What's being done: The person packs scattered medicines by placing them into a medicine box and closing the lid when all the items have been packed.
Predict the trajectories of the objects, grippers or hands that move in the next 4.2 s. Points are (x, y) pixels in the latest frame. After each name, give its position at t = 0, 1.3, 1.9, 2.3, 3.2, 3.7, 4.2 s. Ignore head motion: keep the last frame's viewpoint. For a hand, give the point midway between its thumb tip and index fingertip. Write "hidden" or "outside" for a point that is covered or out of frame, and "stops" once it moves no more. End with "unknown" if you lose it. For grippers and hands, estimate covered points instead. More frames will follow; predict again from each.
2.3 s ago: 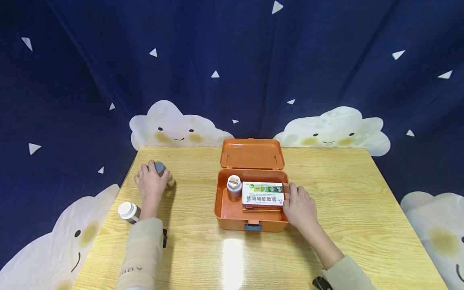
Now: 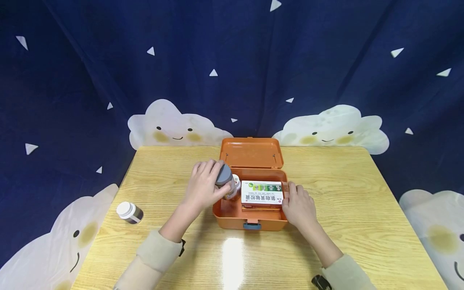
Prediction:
medicine bottle with gray cap: (225, 180) (232, 202) stops
left hand: (229, 173) (239, 195) (240, 199) (239, 199) (239, 198) (239, 198) (224, 185)

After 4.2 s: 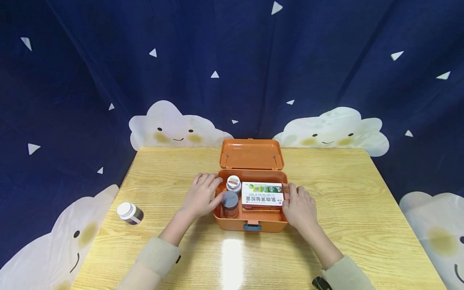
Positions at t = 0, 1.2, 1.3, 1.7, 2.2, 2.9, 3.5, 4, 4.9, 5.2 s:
dark medicine bottle with white cap: (130, 213) (130, 213) (130, 213) (131, 213) (132, 212) (131, 212) (134, 211) (147, 208) (176, 184) (183, 179)
left hand: (225, 186) (150, 191) (146, 193) (134, 200) (132, 204) (130, 204) (133, 205) (146, 199) (176, 176) (185, 169)

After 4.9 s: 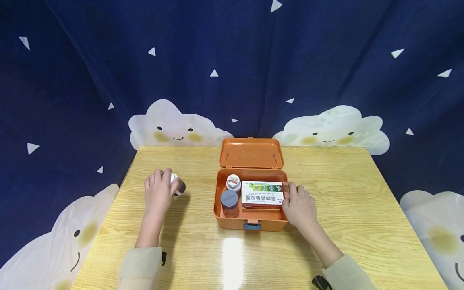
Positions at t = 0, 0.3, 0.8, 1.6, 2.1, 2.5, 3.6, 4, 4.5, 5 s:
dark medicine bottle with white cap: (175, 184) (183, 178) (197, 170) (232, 177) (247, 186) (250, 194) (251, 204) (252, 207) (251, 211) (252, 212)
left hand: (176, 175) (184, 168) (199, 161) (234, 166) (252, 178) (257, 186) (258, 202) (258, 207) (258, 211) (257, 212)

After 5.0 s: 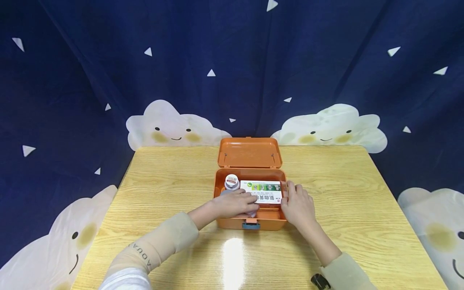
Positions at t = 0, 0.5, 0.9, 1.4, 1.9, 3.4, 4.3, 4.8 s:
left hand: (256, 211) (255, 211) (254, 211) (254, 211) (256, 208) (222, 150) stops

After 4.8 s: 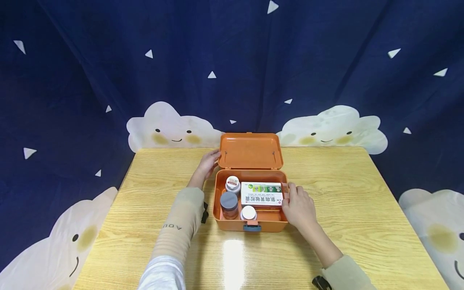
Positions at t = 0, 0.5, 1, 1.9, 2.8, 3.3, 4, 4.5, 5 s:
left hand: (223, 150) (222, 144) (220, 143) (218, 146) (218, 152) (214, 151) (225, 176) (225, 195) unknown
right hand: (289, 191) (289, 191) (288, 191) (294, 160) (292, 135) (291, 148) (288, 176) (287, 194) unknown

